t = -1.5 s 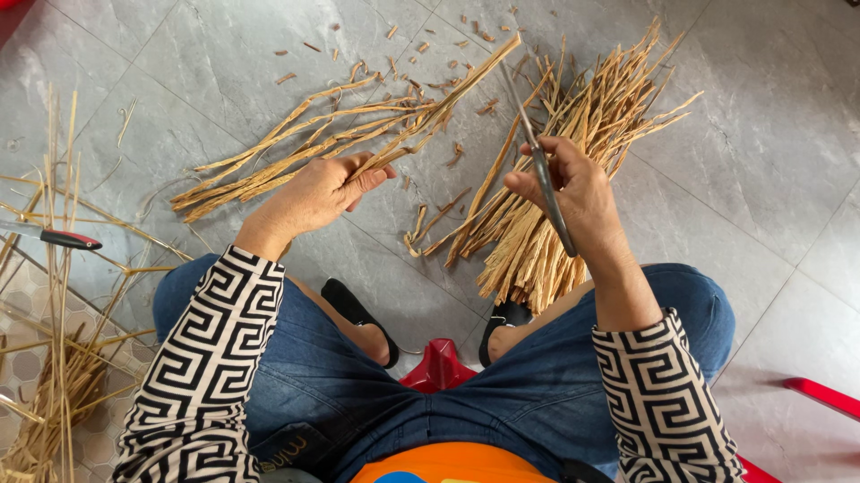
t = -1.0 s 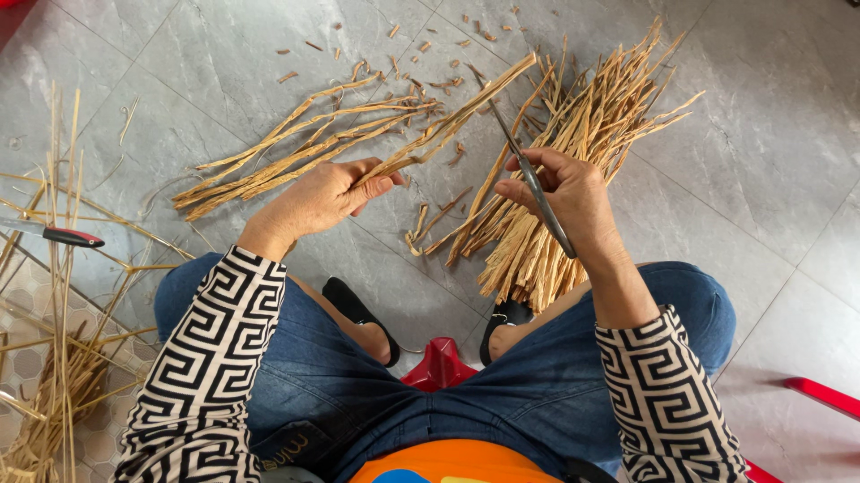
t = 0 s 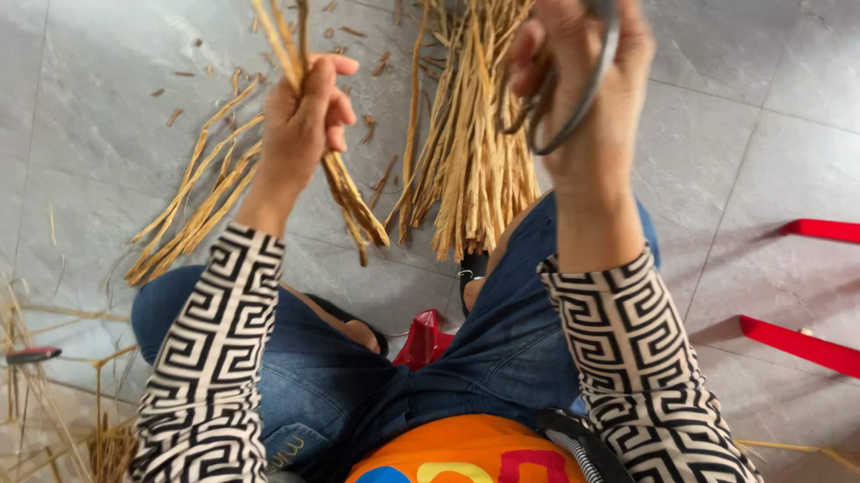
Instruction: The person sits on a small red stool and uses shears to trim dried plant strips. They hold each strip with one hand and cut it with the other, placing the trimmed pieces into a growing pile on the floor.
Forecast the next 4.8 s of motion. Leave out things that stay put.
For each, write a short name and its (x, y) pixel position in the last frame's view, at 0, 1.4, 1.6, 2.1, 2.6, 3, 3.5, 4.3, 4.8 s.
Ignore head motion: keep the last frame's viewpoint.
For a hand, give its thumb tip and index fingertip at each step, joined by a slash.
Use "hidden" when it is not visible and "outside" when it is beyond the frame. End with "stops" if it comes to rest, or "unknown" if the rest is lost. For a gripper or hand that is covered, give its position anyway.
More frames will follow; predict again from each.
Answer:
metal shears: (585, 40) hidden (429, 25) outside (273, 11) (278, 17) (336, 25) (368, 55) (348, 68)
small bunch of dried strips: (215, 208) (215, 208) (215, 208) (215, 208) (215, 208) (212, 232) (165, 169) (134, 166) (83, 180)
left hand: (320, 66)/(347, 73) (454, 165)/(444, 160) (417, 172)/(407, 166) (180, 181)/(157, 177) (219, 206)/(185, 183) (234, 210)/(231, 205) (189, 170)/(182, 156) (172, 149)/(179, 142) (115, 136)/(170, 135)
right hand: outside/(538, 1) (420, 64)/(414, 48) (406, 63)/(402, 26) (290, 18)/(300, 11) (254, 39)/(283, 36) (258, 48)/(285, 43) (308, 55)/(313, 35) (337, 77)/(336, 61) (325, 102)/(325, 81)

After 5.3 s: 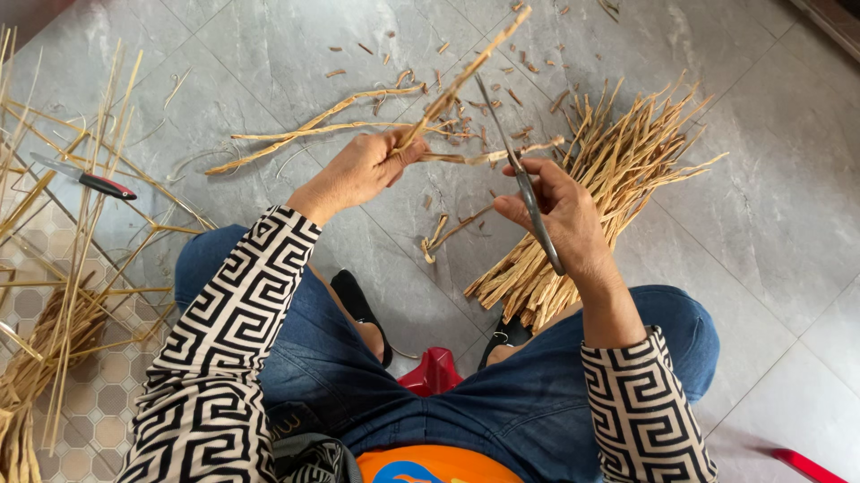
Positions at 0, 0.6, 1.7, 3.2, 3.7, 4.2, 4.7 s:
metal shears: (521, 177) (518, 183) (531, 173) (529, 165) (543, 157) (488, 185) (478, 188)
small bunch of dried strips: (400, 145) (389, 153) (399, 156) (329, 128) (333, 127) (372, 129) (438, 140)
left hand: (423, 146)/(421, 161) (415, 148)/(421, 163) (419, 162)/(417, 170) (349, 116)/(382, 138) (360, 120)/(380, 135) (379, 101)/(401, 124) (426, 98)/(455, 116)
right hand: (495, 204)/(510, 174) (493, 210)/(508, 181) (501, 191)/(517, 171) (509, 174)/(510, 162) (513, 170)/(518, 163) (447, 204)/(475, 156) (442, 212)/(458, 183)

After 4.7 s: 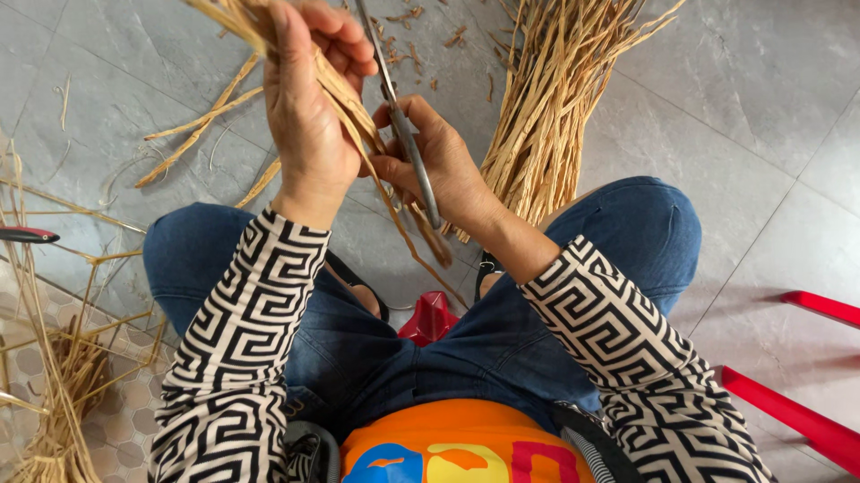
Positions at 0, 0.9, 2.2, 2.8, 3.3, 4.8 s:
metal shears: (399, 118) (619, 41) (619, 52) (556, 23) (595, 41) (417, 80)
small bunch of dried strips: (320, 74) (487, 130) hidden hidden hidden hidden
small bunch of dried strips: (212, 117) (212, 117) (212, 117) (135, 30) (219, 139) outside
left hand: (278, 22)/(332, 36) (502, 155)/(512, 144) (303, 143)/(255, 96) (288, 122)/(234, 64) (338, 125)/(332, 119) (340, 84)/(336, 60)
right hand: (367, 159)/(375, 119) (603, 23)/outside (634, 28)/(632, 27) outside (609, 11)/(599, 14) (391, 103)/(402, 67)

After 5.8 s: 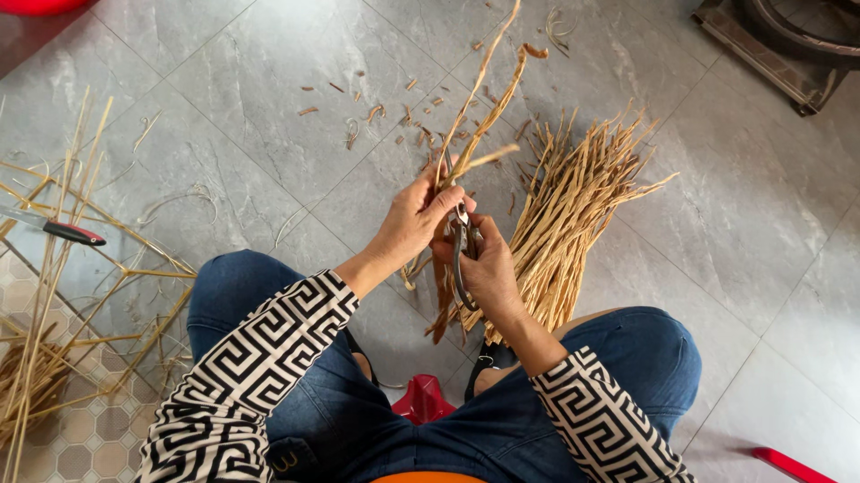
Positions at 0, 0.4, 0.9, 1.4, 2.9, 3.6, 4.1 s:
metal shears: (461, 231) (485, 218) (523, 194) (525, 202) (502, 217) (510, 213) (489, 216)
small bunch of dried strips: (443, 185) (395, 157) (393, 186) (394, 191) (381, 200) (300, 152) (318, 157)
left hand: (456, 189)/(461, 162) (407, 155)/(425, 139) (407, 194)/(428, 184) (407, 198)/(426, 189) (396, 206)/(410, 202) (311, 142)/(338, 125) (327, 153)/(353, 139)
right hand: (439, 245)/(455, 223) (458, 230)/(471, 208) (497, 213)/(506, 182) (498, 216)/(503, 196) (469, 238)/(488, 203) (488, 218)/(484, 213) (473, 217)/(467, 218)

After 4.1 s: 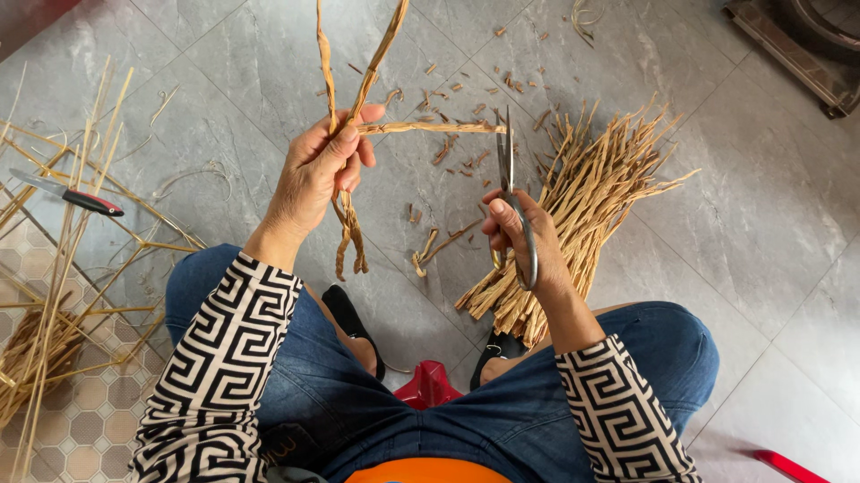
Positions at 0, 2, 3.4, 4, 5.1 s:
metal shears: (509, 201) (724, 335) (523, 280) (553, 249) (630, 279)
large bundle of dried strips: (578, 215) (578, 215) (516, 208) (396, 212) (399, 210)
right hand: (494, 202)/(486, 204) (717, 322)/(711, 326) (518, 280)/(514, 273) (541, 257)/(548, 241) (637, 290)/(625, 272)

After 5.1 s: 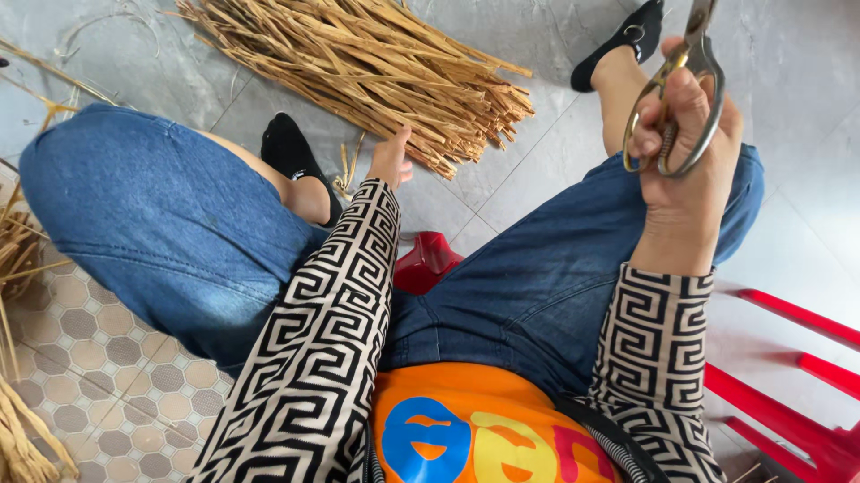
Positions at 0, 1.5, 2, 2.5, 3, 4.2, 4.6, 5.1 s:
metal shears: (688, 67) (713, 49) (707, 46) (682, 50) outside outside outside outside
pair of dried strips: hidden hidden (432, 27) outside outside outside outside outside
left hand: (411, 117)/(404, 131) (417, 125)/(420, 113) (465, 35)/(445, 33) outside outside outside outside outside
right hand: (698, 78)/(679, 62) (708, 68)/(684, 55) (705, 60)/(680, 41) (659, 67)/(657, 39) outside outside outside outside

